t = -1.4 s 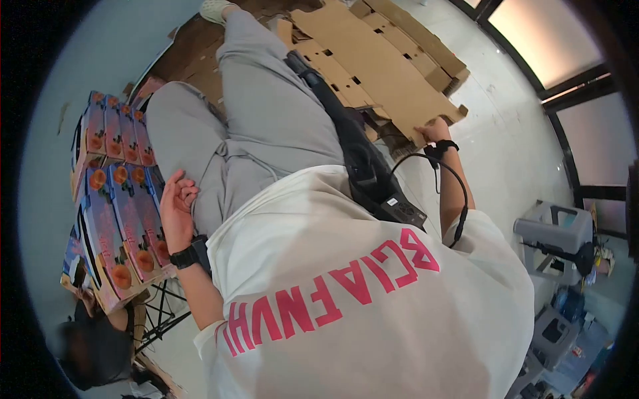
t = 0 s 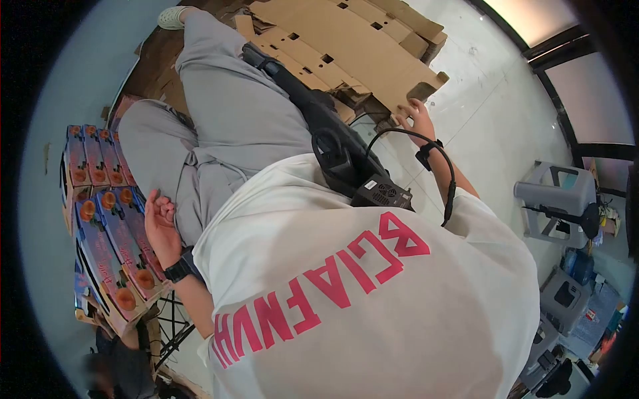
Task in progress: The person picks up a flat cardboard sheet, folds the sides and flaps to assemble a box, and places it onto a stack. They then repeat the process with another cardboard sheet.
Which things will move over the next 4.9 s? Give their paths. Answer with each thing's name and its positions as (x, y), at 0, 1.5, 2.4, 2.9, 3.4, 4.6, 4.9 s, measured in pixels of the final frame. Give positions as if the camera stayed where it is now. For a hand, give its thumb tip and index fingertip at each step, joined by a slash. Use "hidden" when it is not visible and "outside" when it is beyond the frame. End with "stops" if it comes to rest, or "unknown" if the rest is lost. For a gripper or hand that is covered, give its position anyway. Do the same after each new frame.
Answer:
right hand: (396, 119)/(401, 102) (404, 112)/(406, 112) (393, 124)/(404, 110) (386, 124)/(400, 106) (404, 102)/(394, 107) (419, 105)/(401, 104) (390, 101)/(383, 106)

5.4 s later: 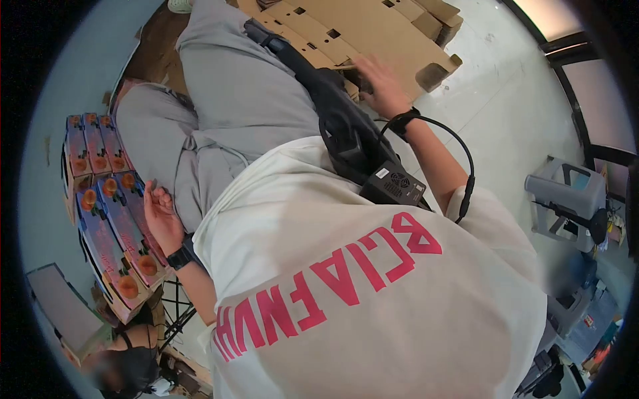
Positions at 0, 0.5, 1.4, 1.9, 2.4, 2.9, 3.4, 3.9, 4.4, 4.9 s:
flat brown cardboard sheet: (366, 27) (366, 27) (366, 27) (364, 22) (365, 24) (365, 25) (365, 25) (367, 25) (356, 24) (260, 28)
left hand: (145, 195)/(151, 181) (144, 196)/(149, 183) (144, 196)/(150, 183) (145, 196)/(149, 183) (146, 195)/(149, 183) (145, 196)/(150, 183) (145, 196)/(149, 182) (145, 196)/(149, 183) (148, 195)/(153, 182) (88, 295)/(83, 303)
right hand: (365, 88)/(361, 65) (348, 104)/(339, 97) (343, 102)/(336, 96) (406, 92)/(417, 83) (397, 92)/(416, 83) (397, 91)/(417, 81) (401, 88)/(417, 82) (394, 93)/(412, 83) (397, 87)/(409, 81) (409, 74)/(419, 67)

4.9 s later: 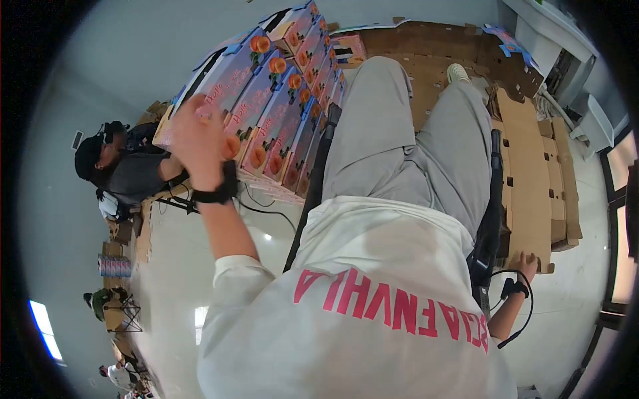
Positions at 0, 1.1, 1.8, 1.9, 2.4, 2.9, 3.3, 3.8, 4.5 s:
peach-printed blue and pink cardboard box: (218, 92) (398, 115) (430, 147) stops
left hand: (221, 105)/(204, 99) (331, 177)/(326, 120) (378, 191)/(385, 144) (380, 191)/(386, 145) (383, 194)/(382, 142) (382, 196)/(382, 141) (384, 197)/(382, 143) (383, 96)/(387, 64) (360, 88)/(357, 56)
right hand: (523, 251)/(531, 252) (524, 222)/(528, 209) (475, 211)/(482, 177) (474, 212)/(482, 179) (477, 211)/(486, 182) (478, 212)/(488, 181) (483, 211)/(494, 176) (490, 122)/(488, 92) (510, 120)/(519, 83)

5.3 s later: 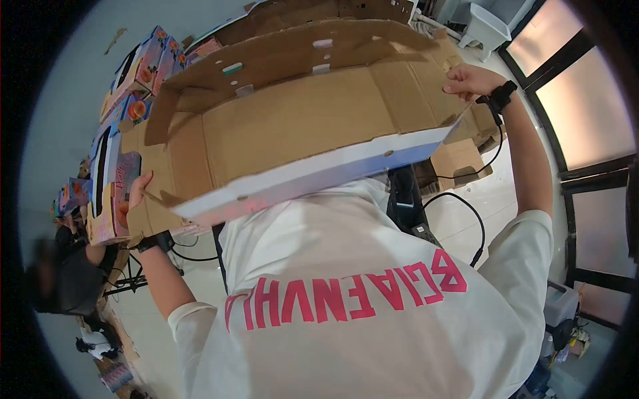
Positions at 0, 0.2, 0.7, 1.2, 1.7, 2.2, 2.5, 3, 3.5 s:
peach-printed blue and pink cardboard box: (295, 125) (295, 126) (312, 114) (437, 84) (420, 96) (428, 103) (427, 104) (435, 110) (435, 110)
left hand: (145, 174)/(154, 172) (154, 174)/(160, 171) (144, 187)/(158, 169) (203, 158)/(221, 138) (213, 159)/(226, 143) (213, 159)/(225, 145) (213, 159)/(223, 145) stops
right hand: (446, 91)/(458, 95) (445, 112)/(452, 109) (441, 102)/(436, 107) (473, 127)/(474, 126) (456, 147)/(456, 150) (460, 159)/(463, 162) (456, 160)/(464, 162) (403, 164)/(400, 160) (395, 164)/(395, 158)

